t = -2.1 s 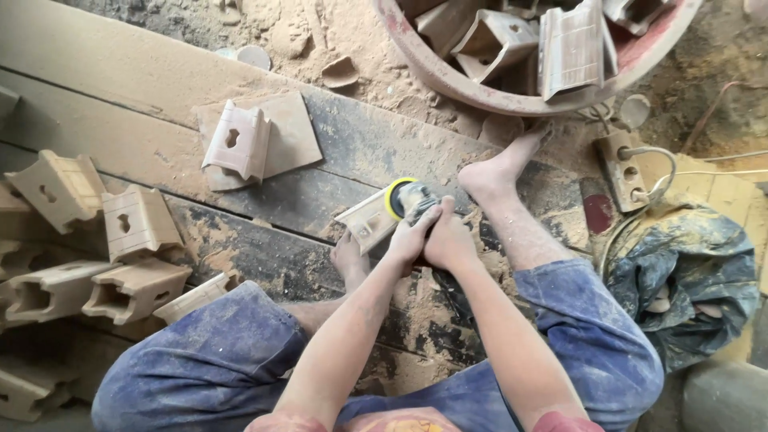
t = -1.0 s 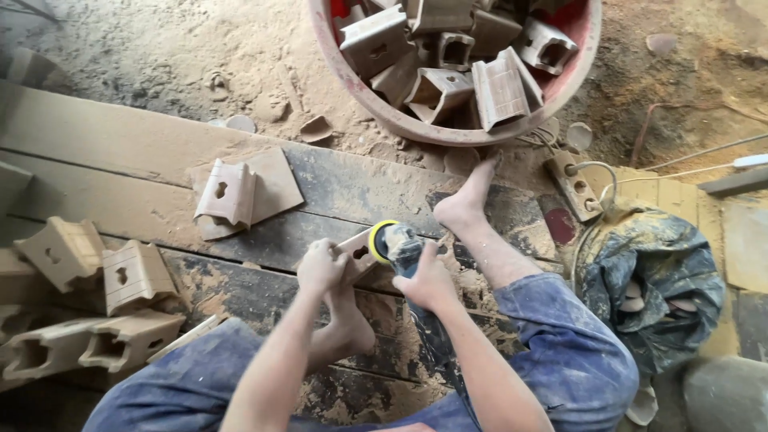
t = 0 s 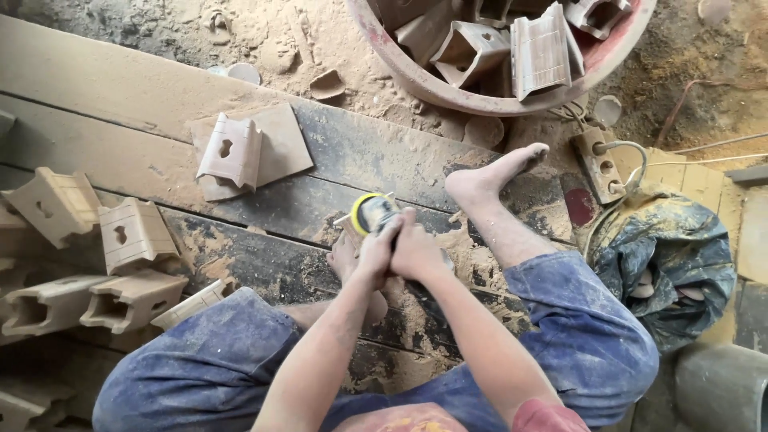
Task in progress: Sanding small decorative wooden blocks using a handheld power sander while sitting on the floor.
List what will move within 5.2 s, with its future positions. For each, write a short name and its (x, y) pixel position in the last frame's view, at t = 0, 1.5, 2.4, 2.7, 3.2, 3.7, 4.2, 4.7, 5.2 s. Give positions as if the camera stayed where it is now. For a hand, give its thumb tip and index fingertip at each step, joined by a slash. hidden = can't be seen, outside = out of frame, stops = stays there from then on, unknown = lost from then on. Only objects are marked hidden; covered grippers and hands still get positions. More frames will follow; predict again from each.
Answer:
power sander with yellow disc: (384, 223) (413, 226) (457, 242) (409, 235) (410, 218) (407, 217) (405, 226) (389, 249) (379, 253)
carved wooden block with keyhole: (356, 226) (356, 226) (382, 224) (364, 231) (377, 224) stops
left hand: (410, 213)/(404, 226) (435, 222)/(427, 226) (374, 230)/(368, 206) (356, 240)/(345, 235) (432, 205)/(415, 223) (430, 215)/(421, 217) (429, 227)/(421, 231) (417, 244)/(413, 246) (412, 247)/(407, 248)
right hand: (398, 238)/(406, 222) (421, 243)/(433, 224) (439, 261)/(477, 237) (399, 258)/(429, 221) (416, 225)/(429, 211) (417, 235)/(428, 214) (416, 246)/(427, 229) (404, 263)/(413, 244) (401, 270)/(409, 243)

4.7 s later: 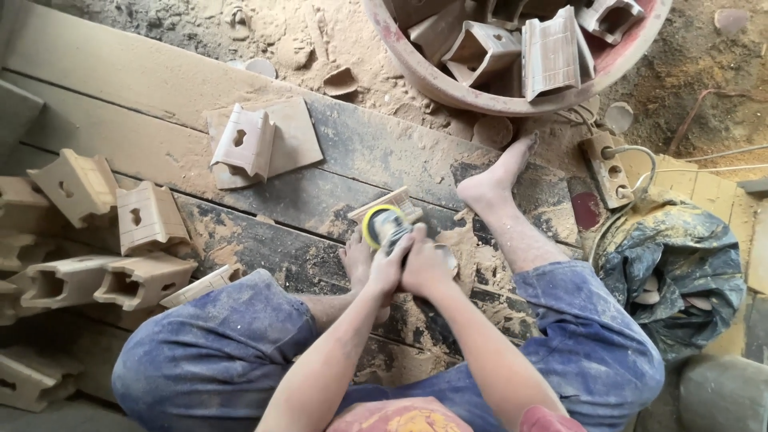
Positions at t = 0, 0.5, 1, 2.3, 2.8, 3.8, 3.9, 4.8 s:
power sander with yellow disc: (394, 238) (384, 241) (389, 232) (383, 242) (419, 232) (427, 213) (451, 213) (380, 223)
left hand: (422, 234)/(418, 237) (417, 236)/(412, 239) (419, 232)/(415, 228) (415, 240)/(412, 243) (451, 233)/(442, 236) (411, 236)/(386, 230) (404, 241)/(382, 213) (398, 224)/(383, 236)
right hand: (408, 252)/(418, 235) (405, 259)/(414, 234) (412, 251)/(418, 227) (403, 268)/(409, 240) (435, 259)/(443, 237) (419, 235)/(444, 205) (434, 234)/(466, 207) (386, 256)/(403, 223)

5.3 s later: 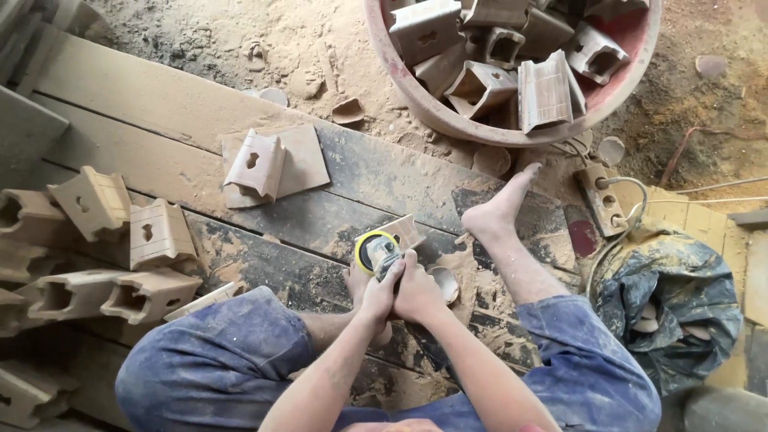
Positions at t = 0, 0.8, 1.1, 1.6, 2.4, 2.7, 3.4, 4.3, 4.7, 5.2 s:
power sander with yellow disc: (384, 258) (469, 243) (460, 241) (474, 253) (482, 264) (488, 264) (382, 240) (401, 235) (402, 240) (390, 248)
carved wooden block with keyhole: (398, 235) (321, 144) (287, 157) stops
carved wooden block with keyhole: hidden hidden hidden hidden (100, 246) (387, 234) stops
left hand: (415, 254)/(408, 261) (333, 166)/(313, 145) (289, 186)/(284, 146) (202, 381)/(139, 384) (128, 276)/(76, 229) (374, 236)/(368, 220) (402, 232)/(387, 249) (422, 229)/(419, 238) (420, 237)/(417, 242) (416, 246)/(413, 250)
right hand: (401, 278)/(412, 257) (452, 262)/(492, 244) (447, 265)/(490, 244) (454, 273)/(503, 260) (463, 284)/(504, 258) (466, 279)/(512, 258) (383, 263)/(402, 243) (409, 256)/(424, 236) (406, 264)/(426, 240) (404, 270)/(425, 248)

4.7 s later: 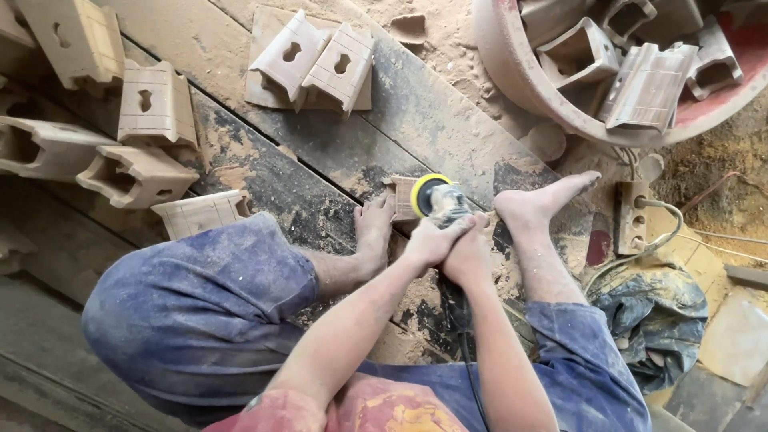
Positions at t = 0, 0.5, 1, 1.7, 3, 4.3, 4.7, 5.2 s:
power sander with yellow disc: (446, 212) (430, 217) (443, 222) (427, 211) (427, 195) (439, 226) (443, 232) (451, 244)
left hand: (474, 219)/(460, 219) (463, 225)/(451, 225) (473, 230)/(461, 230) (463, 219)/(458, 215) (466, 195)/(451, 201) (471, 238)/(462, 233) (471, 246)/(464, 240) (481, 258)/(473, 251)
right hand: (442, 238)/(470, 220) (439, 245)/(466, 228) (443, 250)/(465, 234) (433, 233)/(453, 216) (441, 215)/(455, 198) (450, 251)/(465, 231) (450, 263)/(466, 240) (453, 272)/(469, 256)

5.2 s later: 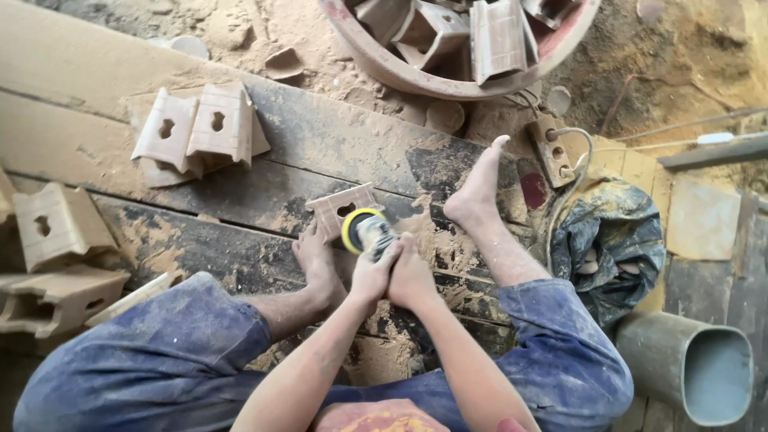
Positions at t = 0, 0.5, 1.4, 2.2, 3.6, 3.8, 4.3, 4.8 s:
power sander with yellow disc: (377, 241) (367, 235) (427, 227) (345, 201) (332, 209) (375, 203) (352, 227) (363, 225)
left hand: (404, 244)/(400, 239) (393, 237)/(387, 234) (330, 208)/(325, 194) (368, 191)/(367, 201) (361, 204)/(357, 205) (398, 204)/(388, 207) (379, 226)/(375, 222) (386, 228)/(382, 224)
right hand: (390, 265)/(401, 245) (385, 256)/(393, 235) (408, 250)/(445, 226) (358, 214)/(368, 201) (353, 226)/(363, 208) (383, 227)/(397, 204) (366, 243)/(378, 223) (373, 249)/(386, 225)

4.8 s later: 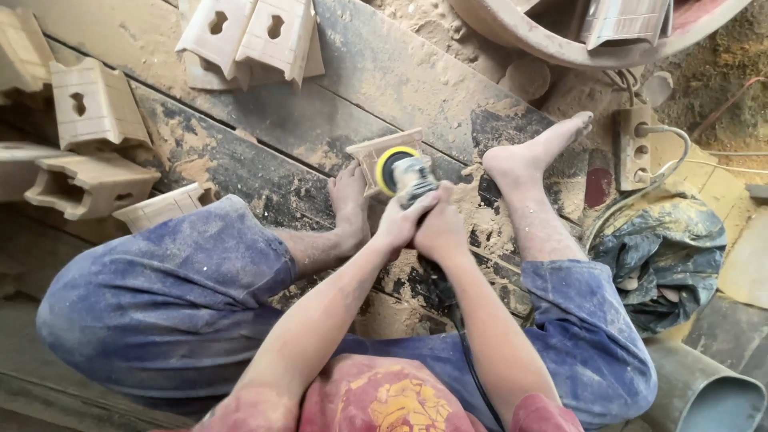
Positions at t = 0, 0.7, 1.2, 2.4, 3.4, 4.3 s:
power sander with yellow disc: (414, 186) (406, 180) (429, 183) (425, 189) (434, 160) (489, 194)
left hand: (441, 197)/(434, 189) (434, 191)/(430, 185) (458, 192)/(449, 187) (458, 200)/(449, 197) (459, 171)/(452, 167) (386, 166)/(388, 143)
right hand: (419, 215)/(438, 191) (412, 208)/(432, 186) (433, 215)/(452, 197) (437, 223)/(447, 198) (440, 188)/(458, 166) (462, 214)/(508, 201)

